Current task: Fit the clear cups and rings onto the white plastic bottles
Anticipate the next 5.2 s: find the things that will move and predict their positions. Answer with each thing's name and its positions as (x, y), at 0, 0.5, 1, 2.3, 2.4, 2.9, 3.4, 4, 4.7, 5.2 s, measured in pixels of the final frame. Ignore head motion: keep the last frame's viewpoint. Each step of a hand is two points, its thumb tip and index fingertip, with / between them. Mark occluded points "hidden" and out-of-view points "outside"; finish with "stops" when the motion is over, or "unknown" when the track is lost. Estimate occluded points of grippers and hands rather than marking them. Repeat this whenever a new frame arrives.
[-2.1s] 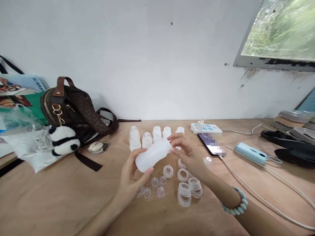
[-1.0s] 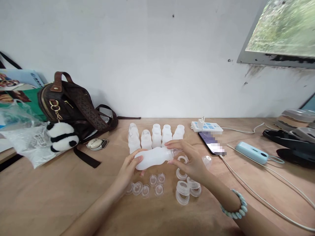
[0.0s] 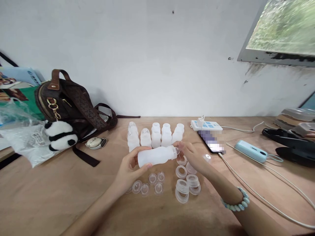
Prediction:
white plastic bottle: (156, 157) (155, 156) (155, 157) (157, 163) (157, 163) (153, 158) (153, 156) (154, 162) (156, 157) (145, 151)
clear ring with nipple: (175, 153) (173, 152) (173, 152) (175, 156) (175, 156) (172, 150) (172, 150) (173, 156) (168, 147) (146, 139)
clear dome cap: hidden hidden hidden hidden hidden hidden (192, 134) (179, 155) (170, 145) (146, 136)
left hand: (152, 162)/(150, 151) (153, 161)/(151, 152) (153, 159)/(152, 152) (154, 171)/(152, 158) (154, 172)/(153, 158) (150, 165)/(148, 154) (149, 164)/(147, 153) (150, 167)/(148, 158) (150, 159)/(149, 152) (125, 144)/(128, 141)
right hand: (176, 143)/(173, 152) (174, 151)/(171, 140) (170, 158)/(169, 148) (170, 153)/(174, 153) (170, 153)/(174, 153) (188, 145)/(189, 142) (194, 135)/(191, 131) (176, 161)/(173, 150) (167, 150)/(168, 142) (145, 142)/(146, 136)

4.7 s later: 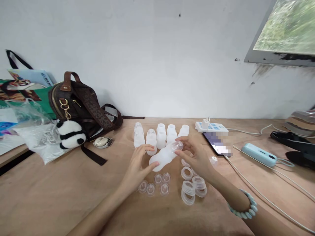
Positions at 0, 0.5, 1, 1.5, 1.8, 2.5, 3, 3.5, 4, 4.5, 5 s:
white plastic bottle: (163, 157) (152, 151) (151, 143) stops
clear ring with nipple: (175, 148) (152, 139) (152, 134) (151, 128) stops
clear dome cap: (177, 146) (152, 137) (152, 131) (151, 126) stops
clear silicone nipple: (143, 187) (143, 187) (143, 187) (143, 187) (144, 182) (156, 160) (164, 164) (166, 165) (169, 175) (169, 172) (160, 156)
clear screw ring: (186, 162) (186, 162) (186, 162) (186, 162) (187, 161) (173, 161) (167, 164) (166, 165) (167, 174) (166, 172) (159, 158)
left hand: (156, 160)/(155, 152) (133, 143)/(135, 141) (132, 143)/(135, 143) (143, 185)/(146, 172) (139, 186)/(142, 181) (161, 166)/(155, 160) (169, 176)/(164, 159) (170, 173)/(166, 163) (170, 179)/(162, 174) (166, 178)/(160, 171) (161, 163)/(160, 151)
right hand: (174, 151)/(175, 143) (151, 142)/(152, 136) (148, 135)/(150, 128) (174, 145)/(173, 148) (189, 158)/(189, 156) (173, 168)/(170, 155) (166, 172)/(162, 164) (170, 164)/(168, 168) (175, 167)/(175, 175) (175, 166)/(175, 172) (167, 136)/(163, 134)

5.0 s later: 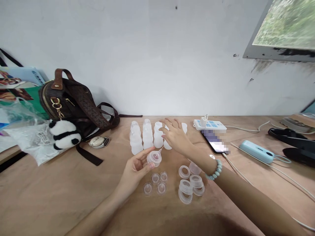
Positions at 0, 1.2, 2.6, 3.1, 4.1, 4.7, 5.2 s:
white plastic bottle: (158, 138) (158, 158) (158, 162) (155, 159) (161, 165) (150, 153) (155, 160)
clear silicone nipple: (156, 156) (163, 170) (182, 156) (177, 152) (184, 159) (171, 145) (178, 159)
clear screw ring: (154, 159) (160, 170) (178, 157) (173, 154) (180, 160) (165, 147) (173, 159)
left hand: (157, 162)/(156, 150) (160, 176)/(162, 161) (155, 160)/(156, 155) (152, 154)/(155, 152) (157, 170)/(160, 160) (148, 152)/(147, 149) (153, 157)/(152, 154)
right hand: (164, 135)/(160, 133) (166, 169)/(161, 164) (181, 150)/(179, 152) (180, 155)/(174, 149) (178, 149)/(177, 151) (177, 157)/(176, 161) (172, 164)/(171, 156)

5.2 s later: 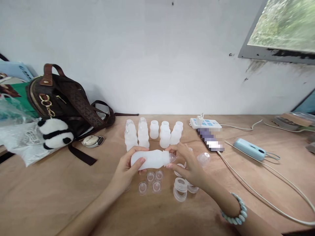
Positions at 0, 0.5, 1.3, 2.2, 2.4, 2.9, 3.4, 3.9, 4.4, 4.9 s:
white plastic bottle: (150, 159) (153, 167) (148, 156) (147, 156) (148, 159) (144, 157) (151, 149) (153, 141) stops
clear silicone nipple: (172, 157) (176, 159) (171, 150) (173, 149) (174, 151) (170, 151) (163, 135) hidden hidden hidden
clear screw ring: (167, 158) (171, 160) (165, 152) (167, 150) (168, 153) (163, 153) (161, 138) (157, 134) (154, 130) (154, 130)
clear dome cap: hidden (190, 152) (188, 154) (175, 149) (175, 151) (171, 151) (163, 134) (158, 130) (154, 127) (154, 127)
clear silicone nipple: (125, 185) (125, 185) (125, 185) (125, 185) (125, 185) (125, 185) (125, 185) (125, 185) (125, 185) (139, 163)
clear screw ring: (179, 170) (179, 170) (179, 170) (179, 170) (179, 170) (179, 170) (179, 170) (179, 170) (179, 170) (174, 163)
left hand: (147, 156)/(147, 153) (151, 173)/(154, 163) (146, 160)/(147, 151) (143, 158)/(142, 151) (144, 162)/(143, 154) (141, 158)/(140, 152) (126, 147)/(126, 138) (121, 146)/(123, 142) (121, 190)/(128, 175) (139, 166)/(136, 165)
right hand: (167, 163)/(166, 155) (169, 159)/(170, 158) (194, 146)/(194, 150) (179, 150)/(174, 142) (179, 153)/(175, 144) (173, 155)/(169, 144) (160, 141)/(158, 132) (154, 132)/(153, 125) (177, 157)/(176, 158) (178, 165)/(174, 166)

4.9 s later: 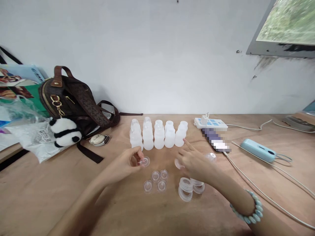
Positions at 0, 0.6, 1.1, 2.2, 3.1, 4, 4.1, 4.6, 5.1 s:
white plastic bottle: (159, 122) (159, 122) (159, 122) (159, 122) (159, 122) (159, 122) (159, 122) (158, 122) (163, 110)
clear silicone nipple: (145, 161) (159, 163) (162, 162) (163, 166) (165, 165) (176, 159) stops
clear screw ring: (179, 163) (162, 164) (163, 163) (160, 167) (158, 167) (175, 161) stops
left hand: (145, 165)/(142, 163) (160, 170)/(160, 161) (161, 166)/(162, 166) (166, 174)/(159, 164) (162, 171)/(156, 165) (153, 156)/(155, 151) (152, 156)/(155, 153) (145, 151)/(148, 151) (146, 154)/(141, 139)
right hand: (183, 164)/(179, 165) (165, 170)/(158, 160) (166, 170)/(158, 159) (169, 162)/(169, 167) (171, 160)/(171, 164) (180, 160)/(174, 158) (177, 155)/(173, 153) (157, 122)/(157, 119) (178, 106)/(176, 105)

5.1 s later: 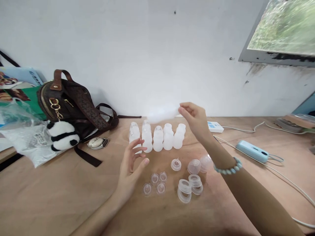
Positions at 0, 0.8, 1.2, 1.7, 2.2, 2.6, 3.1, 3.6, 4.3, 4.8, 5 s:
white plastic bottle: (163, 113) (151, 150) (156, 156) (155, 158) (158, 158) (161, 162) (160, 161) (161, 165) (155, 156) (154, 155) (157, 161)
clear silicone nipple: (176, 163) (175, 151) (179, 151) (178, 155) (180, 153) (182, 159) (181, 158) (183, 159) (177, 147) (177, 145) (182, 156)
clear screw ring: (176, 165) (173, 152) (175, 152) (174, 155) (175, 154) (178, 159) (177, 159) (178, 161) (171, 149) (171, 149) (175, 157)
clear dome cap: (206, 163) (206, 163) (206, 163) (206, 163) (206, 163) (206, 163) (206, 163) (206, 163) (197, 150) (192, 143) (185, 155)
left hand: (147, 157)/(141, 141) (153, 158)/(146, 147) (151, 157)/(153, 156) (151, 156)/(154, 159) (157, 163)/(155, 155) (160, 166)/(157, 158) (159, 164)/(157, 158) (162, 174)/(158, 160) (153, 163)/(148, 154) (153, 162)/(149, 154) (156, 168)/(153, 158)
right hand: (177, 110)/(175, 109) (172, 158)/(171, 150) (174, 157)/(172, 146) (173, 161)/(171, 149) (184, 149)/(174, 140) (177, 150)/(172, 149) (177, 150)/(174, 155) (175, 160)/(181, 159) (198, 164)/(195, 164) (188, 148)/(187, 137) (181, 160)/(178, 149)

